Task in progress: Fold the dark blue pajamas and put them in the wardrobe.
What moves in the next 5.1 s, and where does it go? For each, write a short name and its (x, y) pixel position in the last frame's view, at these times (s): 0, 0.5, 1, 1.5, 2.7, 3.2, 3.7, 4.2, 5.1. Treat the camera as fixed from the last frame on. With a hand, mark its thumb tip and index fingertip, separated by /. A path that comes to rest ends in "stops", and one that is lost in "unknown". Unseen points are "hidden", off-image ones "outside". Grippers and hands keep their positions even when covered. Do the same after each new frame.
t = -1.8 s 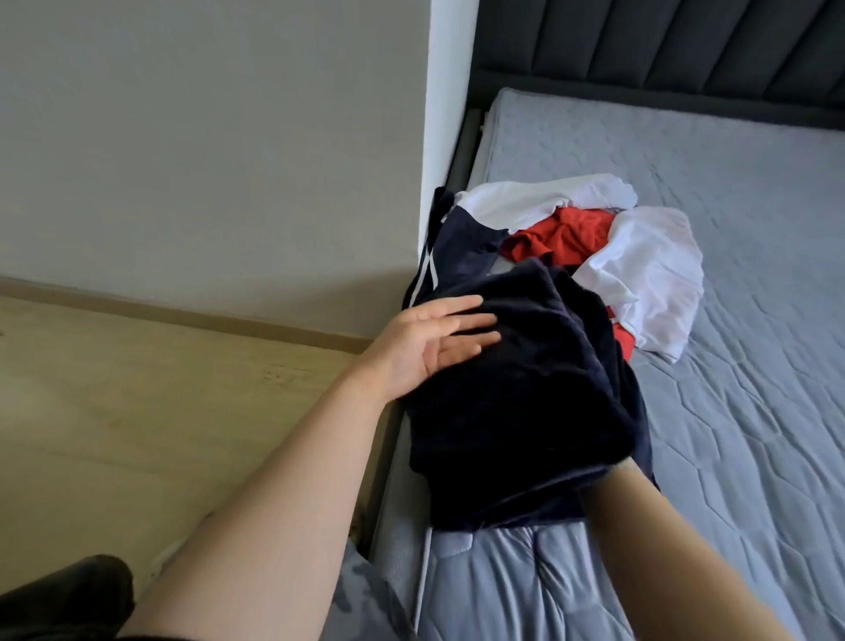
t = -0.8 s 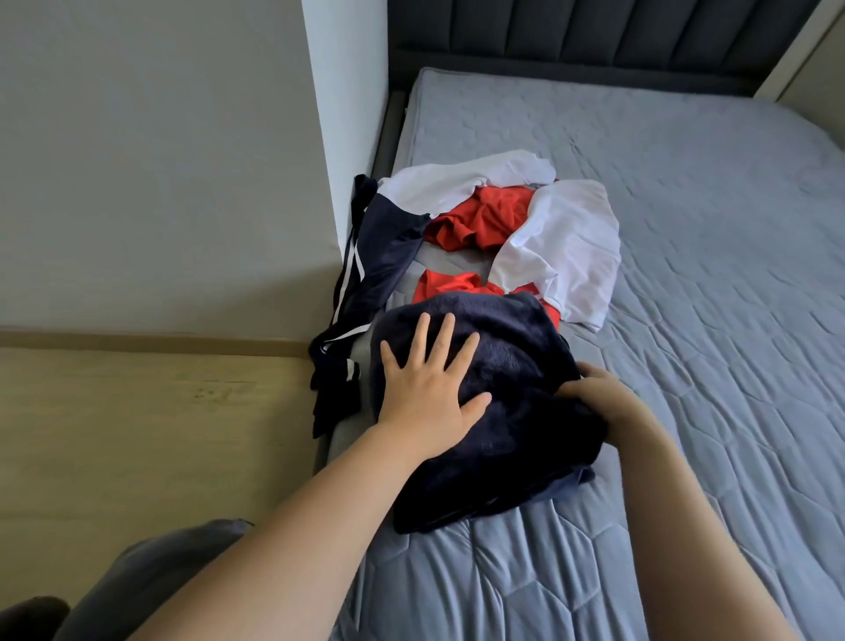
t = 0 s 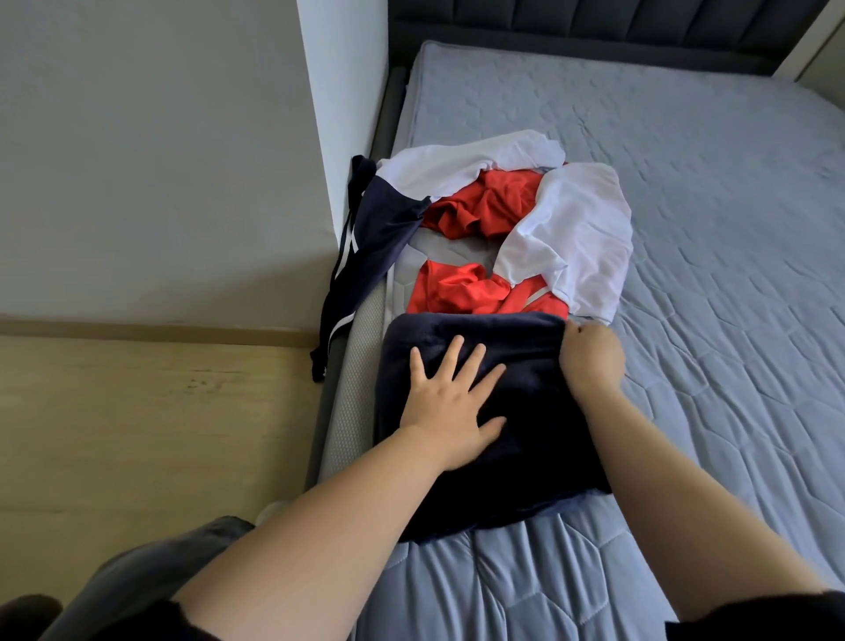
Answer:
dark blue pajamas: (488, 420) (480, 422) (485, 423) (458, 402) hidden hidden hidden hidden hidden
left hand: (503, 413)/(502, 358) (517, 413)/(505, 353) (516, 467)/(530, 396) (452, 347)/(451, 316) unknown
right hand: (581, 325)/(582, 339) (535, 351)/(563, 334) (536, 353)/(539, 386) (498, 323)/(517, 341) unknown

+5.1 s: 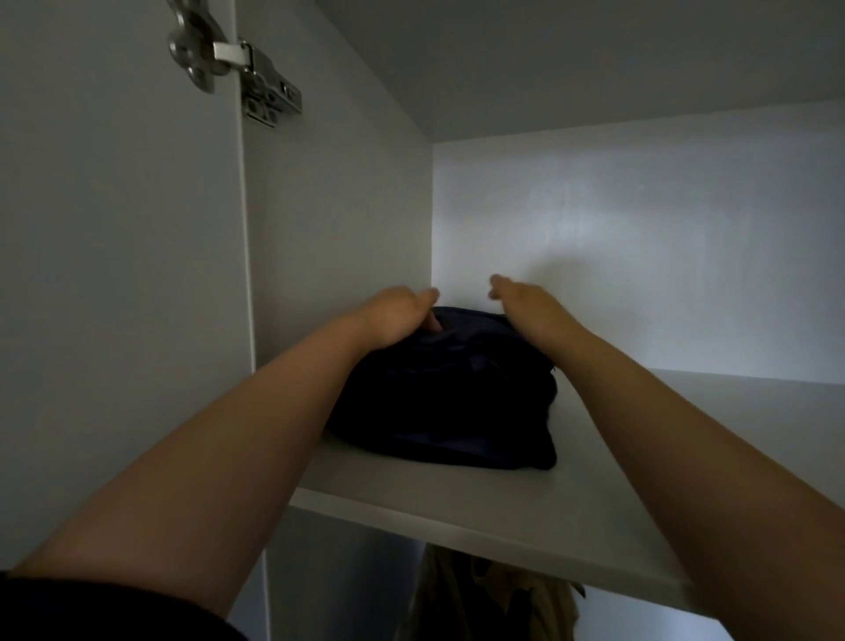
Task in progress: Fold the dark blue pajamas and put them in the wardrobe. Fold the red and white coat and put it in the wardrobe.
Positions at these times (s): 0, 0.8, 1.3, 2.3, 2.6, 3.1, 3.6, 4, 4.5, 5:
dark blue pajamas: (449, 390) (441, 390) (433, 397) (433, 397) hidden hidden hidden hidden hidden hidden
left hand: (434, 292)/(440, 332) (413, 329)/(410, 322) (605, 367)/(596, 297) unknown
right hand: (492, 280)/(492, 296) (453, 321)/(455, 343) (642, 375)/(654, 323) unknown

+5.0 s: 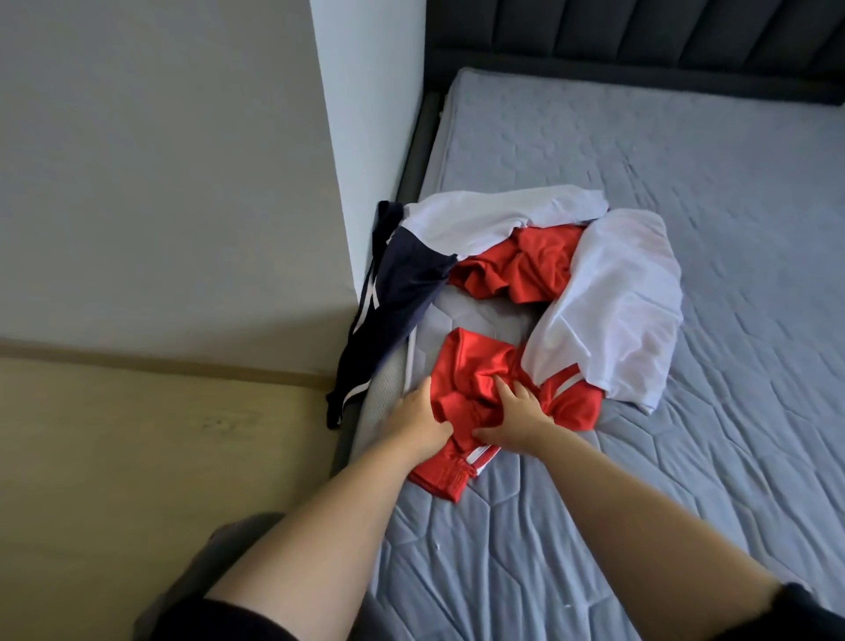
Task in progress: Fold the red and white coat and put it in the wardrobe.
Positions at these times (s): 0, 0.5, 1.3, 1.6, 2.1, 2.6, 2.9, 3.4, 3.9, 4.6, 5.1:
red and white zip coat: (581, 337) (552, 358) (491, 576) (466, 588) outside outside outside outside outside outside outside
left hand: (448, 421)/(432, 377) (438, 420)/(433, 394) (396, 447)/(402, 424) (382, 426)/(390, 421) (400, 434)/(402, 437) (393, 455)/(363, 421) (399, 449)/(399, 453) (410, 417)/(419, 413) (403, 412)/(410, 398) (256, 303)/(254, 307) unknown
right hand: (471, 434)/(497, 371) (487, 423)/(489, 404) (458, 493)/(476, 430) (479, 469)/(479, 457) (534, 478)/(534, 488) (488, 451)/(477, 437) (527, 496)/(549, 473) (449, 463)/(461, 438) (452, 410)/(440, 410) (340, 347)/(324, 358) unknown

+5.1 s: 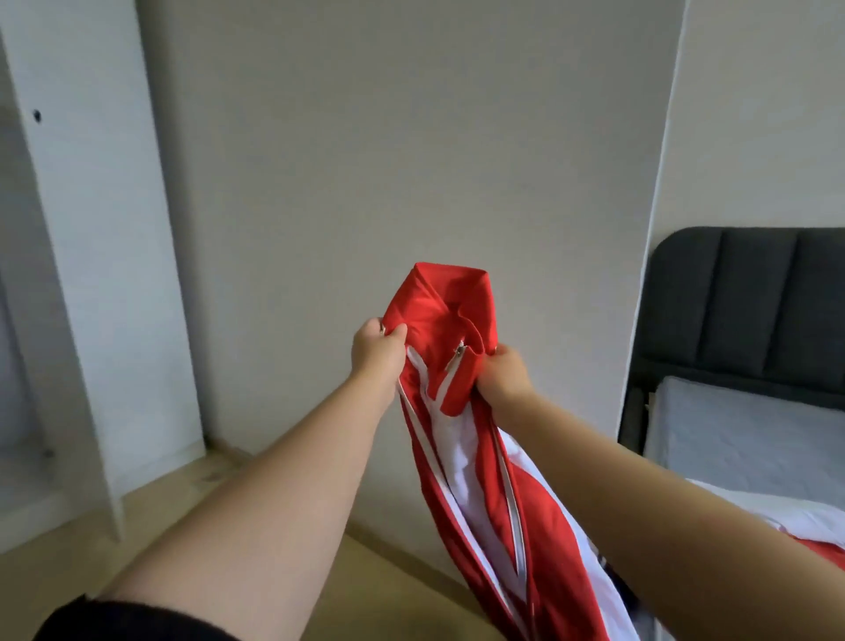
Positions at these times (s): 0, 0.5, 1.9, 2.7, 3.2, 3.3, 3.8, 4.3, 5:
red and white zip coat: (488, 489) (311, 449) (343, 483) (357, 519) (358, 562) (362, 563) (369, 537) (400, 514) (355, 553)
left hand: (399, 327)/(404, 331) (258, 258)/(263, 275) (298, 343)/(305, 342) (277, 349)/(294, 350) (312, 416)/(328, 376) (316, 424)/(324, 398) (328, 367)/(326, 364) (343, 432)/(357, 377) (343, 362)/(355, 350)
right hand: (466, 358)/(458, 365) (387, 274)/(387, 298) (399, 300)/(394, 324) (439, 340)/(422, 343) (410, 427)/(406, 399) (414, 428)/(419, 411) (432, 348)/(432, 351) (421, 334)/(424, 340) (377, 342)/(376, 350)

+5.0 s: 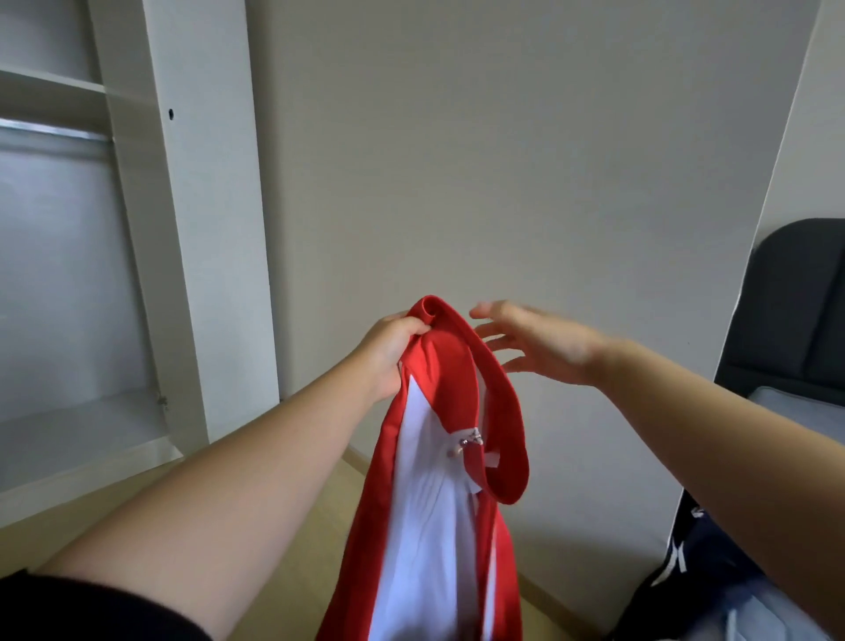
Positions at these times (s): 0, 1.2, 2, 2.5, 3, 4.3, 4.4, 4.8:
red and white zip coat: (433, 509) (463, 510) (459, 517) (477, 505) (500, 513) (455, 535) (458, 529) (457, 552)
left hand: (428, 336)/(440, 325) (366, 327)/(380, 328) (350, 359)/(370, 347) (421, 381)/(406, 361) (458, 400)/(464, 405) (401, 401)/(405, 393) (401, 394)/(406, 387) (378, 389)/(404, 403)
right hand: (465, 317)/(460, 326) (561, 350)/(555, 366) (534, 409)/(517, 392) (496, 338)/(497, 340) (511, 338)/(522, 341) (520, 408)/(512, 403) (525, 403)/(514, 396) (542, 404)/(535, 408)

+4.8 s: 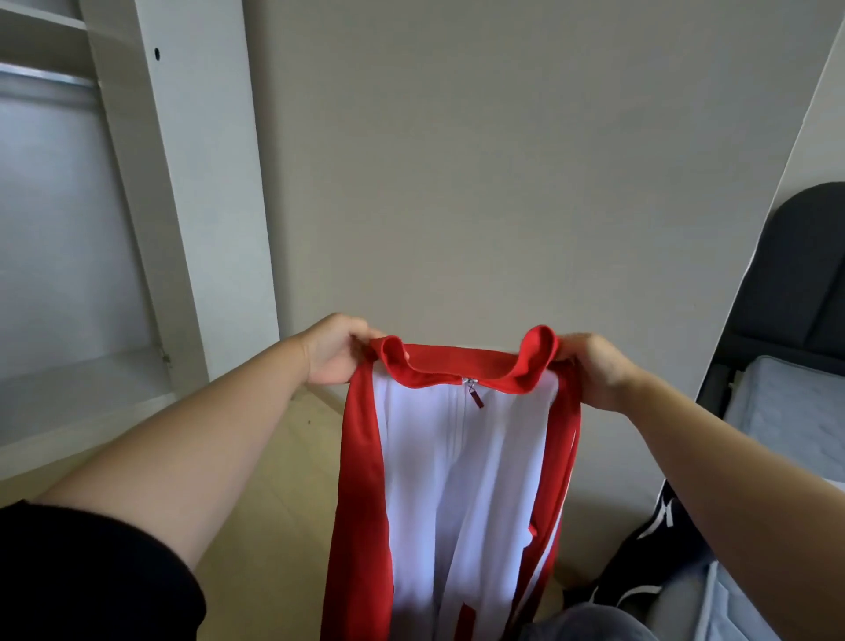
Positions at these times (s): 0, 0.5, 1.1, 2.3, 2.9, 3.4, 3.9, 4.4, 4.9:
red and white zip coat: (452, 500) (456, 490) (574, 423) outside outside outside outside outside outside
left hand: (376, 343)/(402, 356) (402, 359)/(398, 351) (528, 225)/(511, 225) (728, 484)/(728, 479) (751, 620)/(743, 580) outside/(742, 611) outside outside outside
right hand: (541, 361)/(535, 364) (542, 356)/(544, 348) (757, 231)/(759, 234) outside outside/(829, 627) outside outside outside outside

